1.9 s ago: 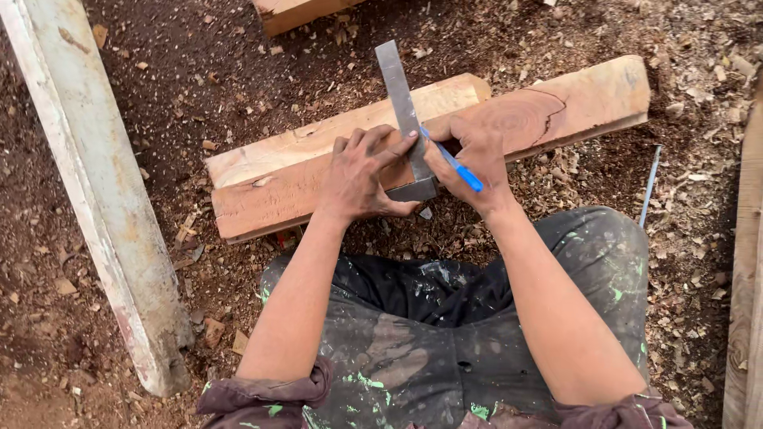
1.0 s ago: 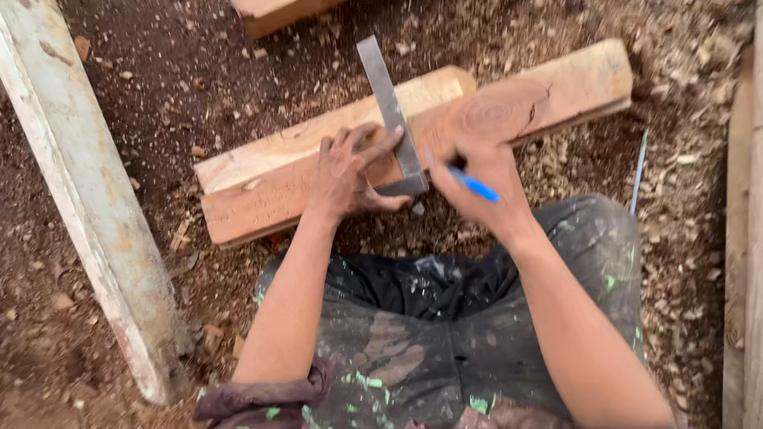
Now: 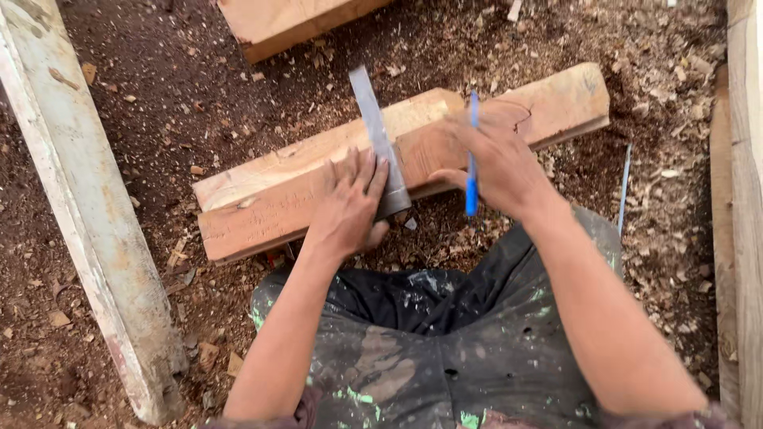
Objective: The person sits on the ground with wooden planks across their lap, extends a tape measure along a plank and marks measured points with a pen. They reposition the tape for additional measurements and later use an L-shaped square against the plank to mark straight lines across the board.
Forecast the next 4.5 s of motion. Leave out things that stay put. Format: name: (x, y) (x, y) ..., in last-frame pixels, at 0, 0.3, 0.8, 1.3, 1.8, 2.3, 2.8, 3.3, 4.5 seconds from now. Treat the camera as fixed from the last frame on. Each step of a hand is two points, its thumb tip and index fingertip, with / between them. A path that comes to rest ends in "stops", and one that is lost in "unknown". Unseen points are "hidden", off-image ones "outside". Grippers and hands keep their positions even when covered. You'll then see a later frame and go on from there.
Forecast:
metal L-shaped try square: (379, 137) (334, 136) (314, 152) (341, 154) (315, 137) (320, 184) (326, 161) (314, 154) (360, 151)
blue ballpoint pen: (472, 155) (443, 138) (454, 155) (454, 144) (451, 170) (430, 165) (436, 184) (432, 183) (433, 193)
long reddish wooden beam with a knot: (410, 163) (405, 166) (402, 189) (401, 181) (376, 159) (384, 181) (391, 197) (393, 186) (405, 199)
left hand: (381, 222)/(379, 160) (323, 193)/(323, 181) (328, 215)/(312, 200) (339, 243)/(324, 203) (305, 199)/(303, 203) (312, 229)/(305, 219) (330, 229)/(316, 221) (340, 218)/(313, 214) (395, 233)/(354, 210)
right hand: (441, 182)/(445, 125) (443, 186)/(439, 126) (450, 209)/(452, 150) (449, 196)/(445, 136) (433, 175)/(451, 172) (422, 185)/(415, 152) (443, 206)/(420, 169) (440, 181)/(408, 163) (421, 214)/(406, 173)

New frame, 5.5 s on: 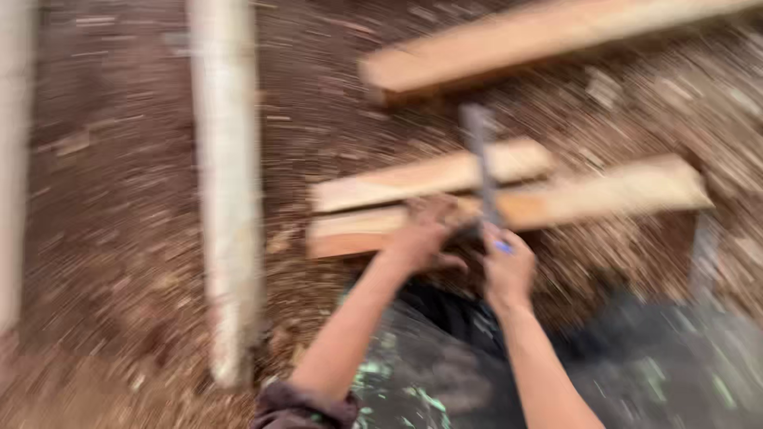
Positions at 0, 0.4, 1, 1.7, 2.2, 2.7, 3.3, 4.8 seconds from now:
metal L-shaped try square: (485, 176) (497, 195) (487, 190) (484, 188) (485, 187) (487, 189) (485, 187) (485, 183)
blue ballpoint pen: (502, 247) (519, 265) (502, 271) (506, 272) (505, 273) (509, 269) (530, 278) (529, 227)
left hand: (462, 263)/(474, 211) (439, 267)/(449, 208) (487, 282)/(496, 204) (480, 266)/(497, 207) (480, 267)/(500, 208) (480, 269)/(499, 210) (482, 268)/(499, 211) (478, 265)/(498, 204)
right hand: (487, 230)/(482, 225) (501, 239)/(492, 240) (493, 248)/(489, 261) (494, 248)/(488, 261) (494, 250)/(488, 260) (504, 247)/(496, 257) (521, 260)/(531, 261) (518, 219)/(522, 220)

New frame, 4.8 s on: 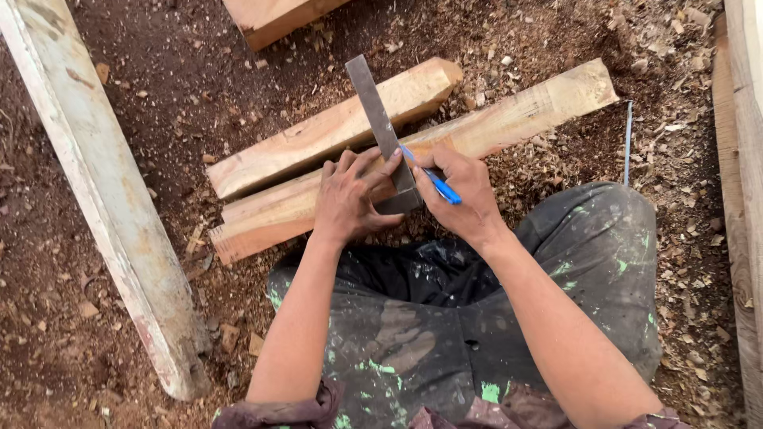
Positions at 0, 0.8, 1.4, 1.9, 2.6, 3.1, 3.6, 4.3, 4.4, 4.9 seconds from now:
metal L-shaped try square: (383, 129) (372, 150) (364, 147) (311, 112) (364, 133) (347, 129) (349, 125) (349, 125) (349, 125) (342, 119)
blue ballpoint pen: (432, 176) (440, 144) (422, 139) (424, 138) (392, 216) (383, 192) (387, 189) (386, 188) (388, 190) (382, 123)
long reddish wooden beam with a knot: (417, 160) (430, 166) (374, 132) (383, 135) stops
left hand: (398, 223)/(402, 152) (403, 225)/(390, 170) (339, 191)/(333, 162) (305, 161)/(302, 129) (393, 188)/(352, 138) (379, 210)/(338, 120) (380, 190)/(341, 119) (379, 195)/(346, 117) (379, 195)/(346, 116) (383, 201)/(343, 115)
right hand: (418, 171)/(423, 169) (437, 162)/(415, 139) (394, 168)/(390, 126) (405, 153)/(398, 143) (377, 179)/(369, 188) (361, 157)/(356, 175) (364, 158)/(363, 179) (364, 158)/(364, 182) (365, 162)/(366, 185) (366, 106)/(368, 104)

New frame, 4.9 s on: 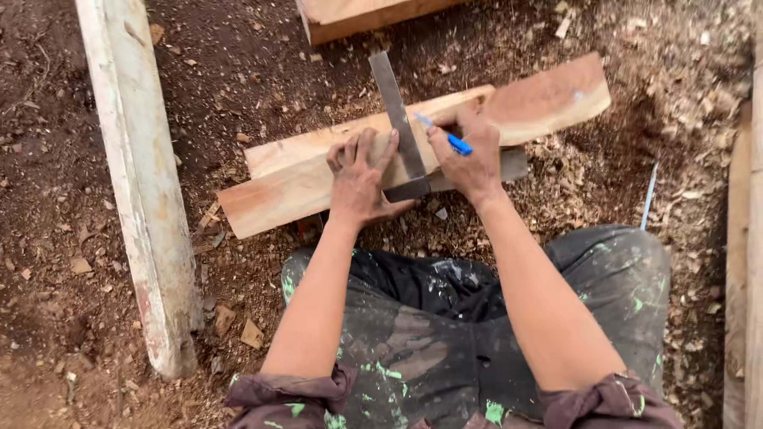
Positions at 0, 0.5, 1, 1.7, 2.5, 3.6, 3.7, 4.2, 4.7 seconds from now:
metal L-shaped try square: (401, 125) (401, 130) (396, 128) (389, 137) (174, 184) (210, 173) (209, 169) (409, 131) (408, 115)
blue ballpoint pen: (446, 136) (464, 178) (435, 140) (554, 205) (476, 126) (493, 133) (490, 136) (472, 225) (442, 203)
long reddish wooden beam with a knot: (417, 145) (417, 145) (417, 145) (417, 145) (418, 167) (413, 154) (415, 153) (431, 148) (431, 148)
left hand: (421, 211)/(403, 121) (422, 216)/(402, 122) (418, 216)/(398, 122) (390, 181)/(378, 164) (185, 188)/(200, 195) (239, 193)/(223, 208) (231, 199)/(220, 208) (410, 216)/(401, 192) (410, 210)/(408, 144)
right hand: (436, 117)/(437, 116) (451, 178)/(452, 190) (417, 138)/(422, 144) (516, 210)/(511, 201) (441, 197)/(458, 126) (471, 155)/(467, 149) (472, 155)/(467, 145) (444, 224)/(443, 221) (424, 179)/(418, 186)

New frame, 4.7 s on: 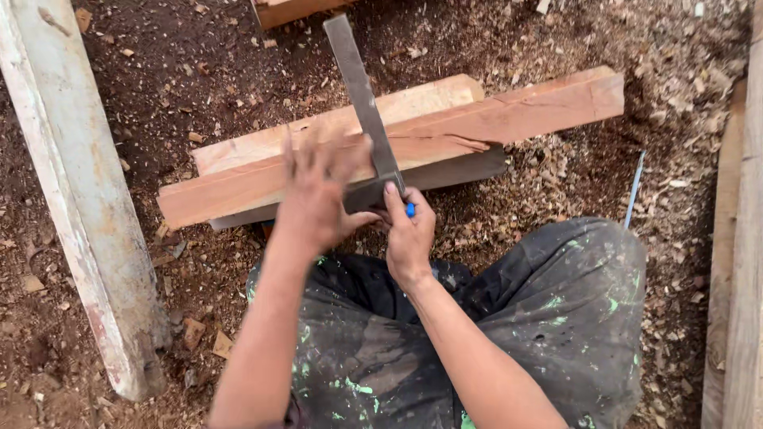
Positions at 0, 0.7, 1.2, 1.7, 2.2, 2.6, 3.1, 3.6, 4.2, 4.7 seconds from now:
metal L-shaped try square: (367, 112) (381, 134) (381, 133) (381, 124) (380, 120) (378, 115) (376, 109) (272, 289) (347, 363) (395, 412)
blue ballpoint pen: (410, 209) (408, 197) (411, 197) (435, 162) (430, 220) (412, 168) (533, 381) outside outside (636, 364)
left hand: (376, 217)/(368, 146) (380, 208)/(384, 141) (382, 207)/(385, 138) (391, 209)/(390, 137) (391, 210)/(388, 138) (391, 208)/(388, 134) (376, 200)/(384, 135) (280, 351)/(273, 343) (355, 426)/(346, 417) outside
right hand: (389, 183)/(384, 190) (391, 178)/(383, 177) (391, 180)/(393, 188) (435, 162)/(430, 147) (424, 213)/(423, 208) (408, 171)/(407, 157) (525, 407)/(502, 397) outside outside (613, 325)/(597, 315)

